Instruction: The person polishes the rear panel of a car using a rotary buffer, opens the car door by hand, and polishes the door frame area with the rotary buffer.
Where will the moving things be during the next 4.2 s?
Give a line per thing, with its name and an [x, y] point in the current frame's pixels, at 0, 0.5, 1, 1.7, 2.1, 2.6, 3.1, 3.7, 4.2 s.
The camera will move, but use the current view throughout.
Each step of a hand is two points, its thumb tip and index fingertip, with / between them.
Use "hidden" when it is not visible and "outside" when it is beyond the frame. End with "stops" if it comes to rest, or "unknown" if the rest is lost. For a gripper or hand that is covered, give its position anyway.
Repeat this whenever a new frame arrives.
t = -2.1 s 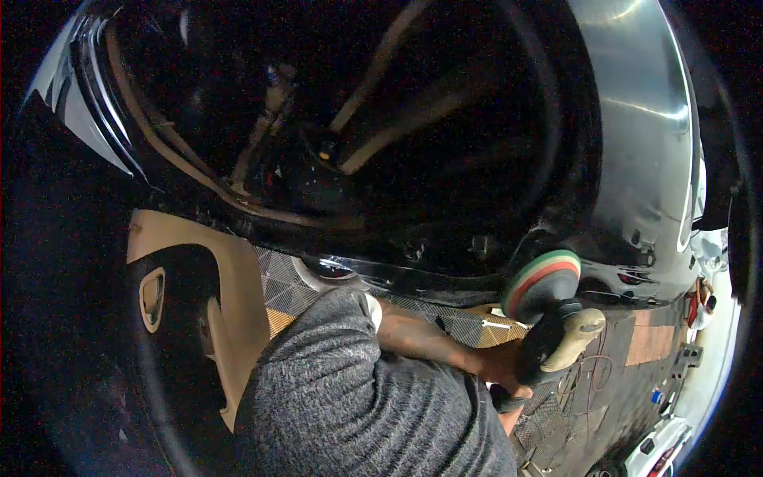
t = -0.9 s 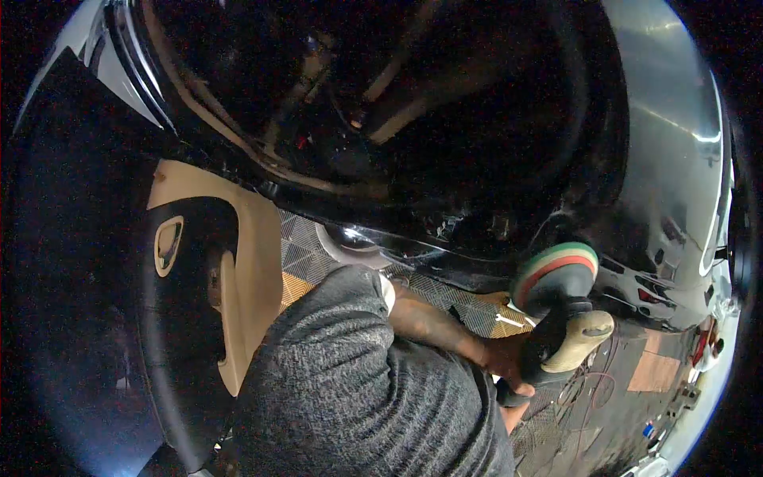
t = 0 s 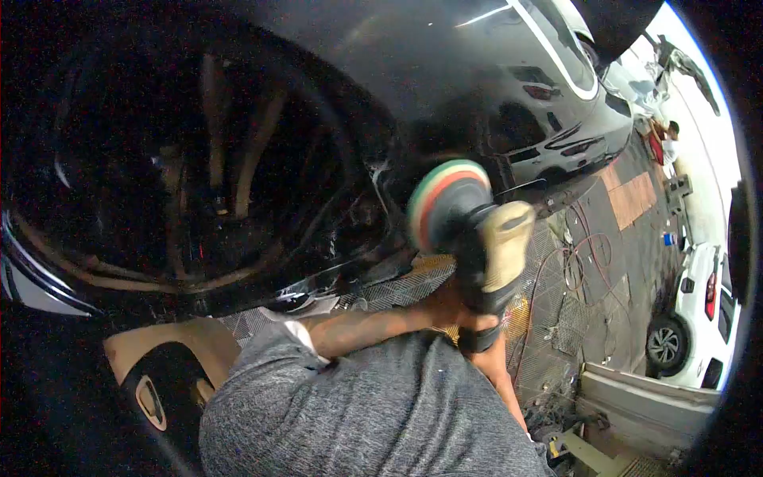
rotary buffer with green pad: [479, 244] [472, 260] [475, 262] [443, 267] [448, 273] [452, 269] [457, 261] [463, 266] [442, 274]
left hand: [494, 326]/[503, 277] [486, 342]/[497, 294] [480, 343]/[493, 313] [454, 353]/[470, 312] [455, 357]/[472, 322] [449, 371]/[477, 327] [466, 354]/[487, 308] [468, 351]/[483, 311] [463, 356]/[483, 314]
right hand: [467, 335]/[471, 329] [463, 356]/[473, 351] [455, 361]/[465, 350] [441, 362]/[454, 348] [438, 371]/[452, 361] [442, 367]/[454, 354] [453, 359]/[465, 346] [454, 363]/[467, 353] [455, 363]/[465, 354]

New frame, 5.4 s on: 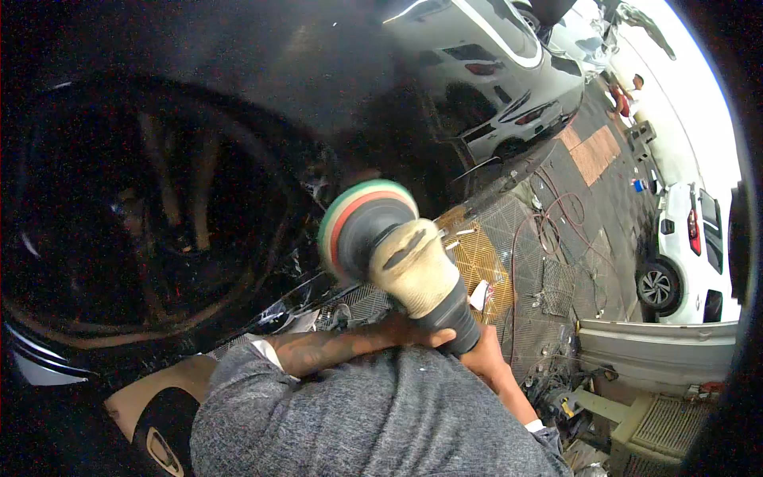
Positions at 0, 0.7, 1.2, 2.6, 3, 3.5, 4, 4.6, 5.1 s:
rotary buffer with green pad: [405, 260] [407, 255] [407, 258] [390, 272] [425, 268] [413, 280] [390, 290] [389, 293] [407, 284]
left hand: [452, 338]/[460, 297] [451, 330]/[459, 291] [452, 329]/[461, 293] [417, 350]/[426, 316] [437, 338]/[439, 310] [418, 347]/[427, 318] [391, 368]/[406, 336] [398, 379]/[413, 346] [416, 366]/[428, 330]
right hand: [449, 353]/[456, 331] [451, 344]/[456, 324] [453, 343]/[457, 325] [408, 363]/[418, 354] [405, 354]/[412, 345] [387, 364]/[395, 355] [371, 377]/[381, 371] [381, 386]/[391, 378] [393, 382]/[402, 369]

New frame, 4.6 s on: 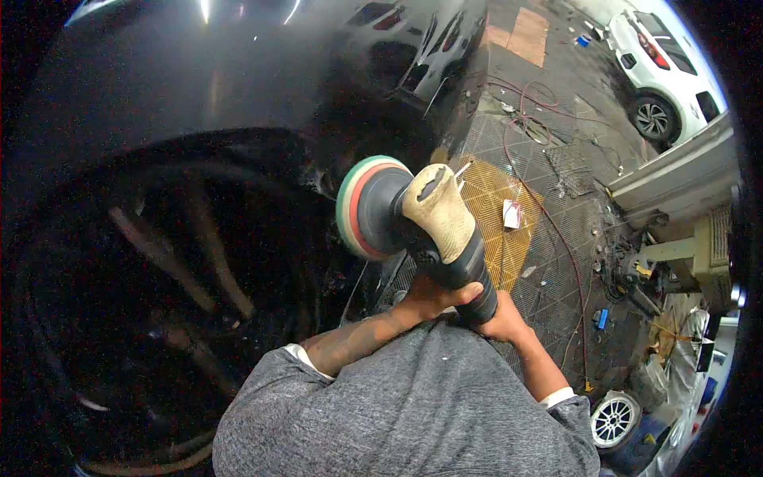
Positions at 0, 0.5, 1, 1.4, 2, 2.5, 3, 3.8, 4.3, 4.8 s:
rotary buffer with green pad: [424, 227] [435, 208] [420, 209] [483, 105] [459, 133] [445, 176] [428, 204] [431, 214] [438, 199] [436, 209]
left hand: [479, 292]/[475, 259] [487, 269]/[478, 236] [483, 269]/[473, 242] [536, 130]/[532, 128] [519, 170]/[499, 144] [502, 235]/[489, 202] [476, 267]/[470, 238] [480, 272]/[476, 254] [491, 259]/[487, 236] [490, 277]/[482, 239]
right hand: [469, 320]/[474, 308] [478, 308]/[478, 292] [494, 311]/[484, 293] [525, 214]/[522, 206] [506, 245]/[505, 226] [491, 288]/[492, 275] [461, 306]/[464, 287] [468, 319]/[475, 310] [482, 309]/[489, 299] [482, 312]/[488, 301]

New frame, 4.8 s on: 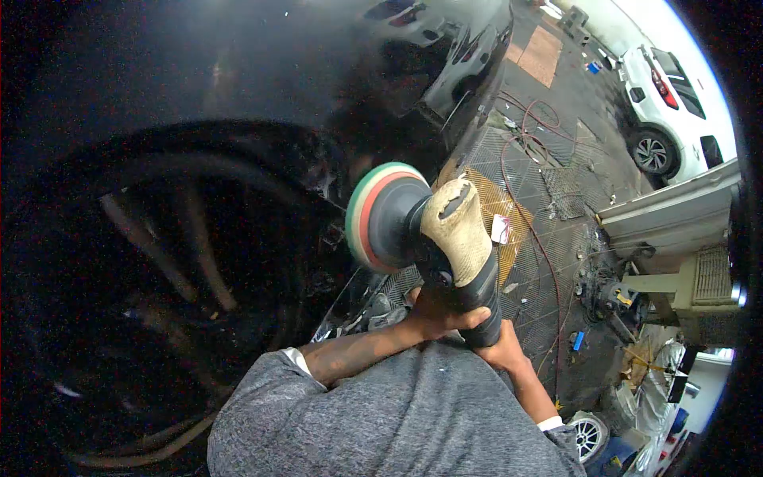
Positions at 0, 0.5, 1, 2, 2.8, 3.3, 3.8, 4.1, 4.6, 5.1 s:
rotary buffer with green pad: [439, 241] [457, 218] [443, 231] [422, 204] [461, 171] [416, 260] [374, 249] [415, 245] [429, 236] [422, 243]
left hand: [486, 320]/[482, 279] [496, 293]/[487, 248] [487, 308]/[482, 272] [509, 237]/[489, 196] [522, 221]/[496, 184] [459, 310]/[446, 272] [435, 319]/[437, 277] [451, 302]/[444, 275] [465, 294]/[457, 268] [461, 308]/[460, 281]
right hand: [471, 343]/[477, 331] [472, 331]/[477, 320] [470, 337]/[476, 327] [513, 251]/[505, 232] [498, 257]/[495, 244] [431, 326]/[430, 308] [421, 329]/[427, 318] [421, 333]/[425, 318] [429, 332]/[431, 319] [443, 343]/[449, 329]

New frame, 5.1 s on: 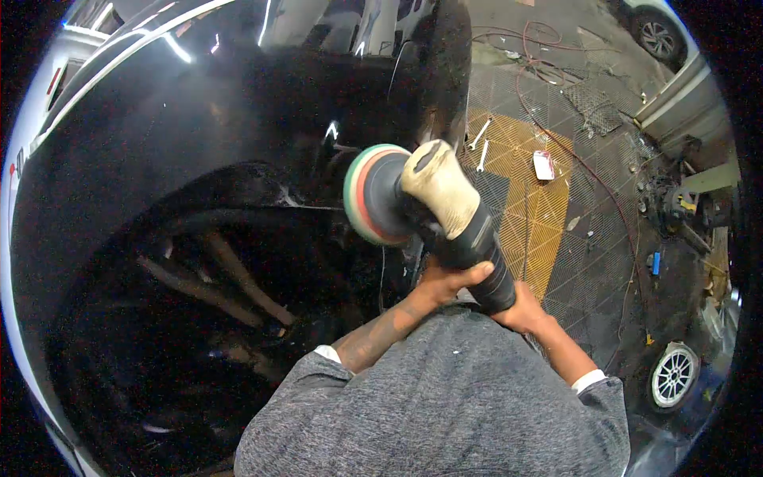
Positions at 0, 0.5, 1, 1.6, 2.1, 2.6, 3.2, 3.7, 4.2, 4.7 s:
rotary buffer with green pad: [432, 210] [417, 212] [432, 215] [418, 218] [415, 192] [463, 55] [419, 139] [453, 70] [426, 173] [427, 156]
left hand: [487, 268]/[484, 238] [479, 275]/[478, 238] [488, 277]/[487, 247] [484, 280]/[479, 236] [490, 246]/[483, 209] [524, 78]/[516, 75] [518, 134]/[482, 101] [527, 84]/[498, 65] [530, 179]/[493, 133] [524, 171]/[494, 128]
right hand: [487, 309]/[492, 293] [488, 307]/[491, 290] [495, 309]/[501, 296] [492, 302]/[496, 282] [501, 279]/[506, 261] [545, 160]/[543, 149] [544, 156]/[526, 141] [560, 156]/[552, 137] [552, 176]/[533, 161] [553, 178]/[541, 162]

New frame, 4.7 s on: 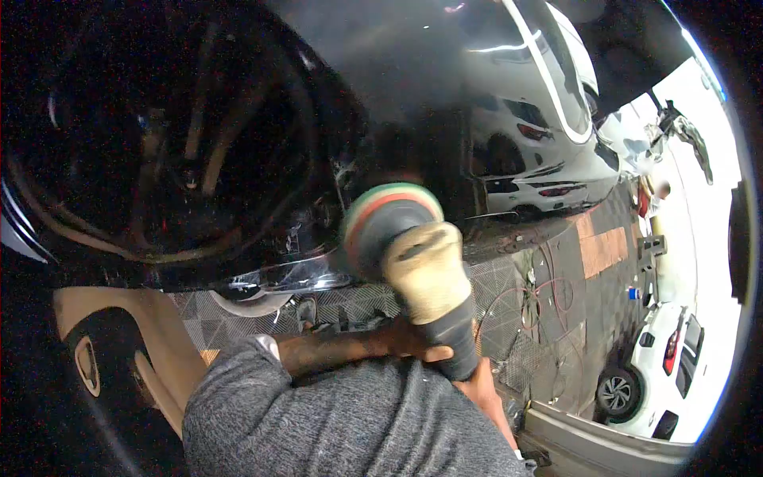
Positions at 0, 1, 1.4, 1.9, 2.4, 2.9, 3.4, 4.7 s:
rotary buffer with green pad: [420, 270] [505, 254] [500, 252] [404, 283] [456, 268] [400, 280] [421, 277] [389, 309]
left hand: [447, 357]/[468, 318] [516, 322]/[521, 290] [508, 325]/[514, 297] [419, 364]/[437, 320] [456, 352]/[469, 313] [421, 367]/[444, 330] [438, 358]/[456, 323] [367, 372]/[380, 352]
right hand: [449, 374]/[456, 358] [459, 363]/[466, 347] [449, 361]/[457, 344] [410, 377]/[417, 362] [427, 378]/[435, 363] [420, 381]/[429, 367] [426, 380]/[437, 359] [305, 379]/[318, 362]

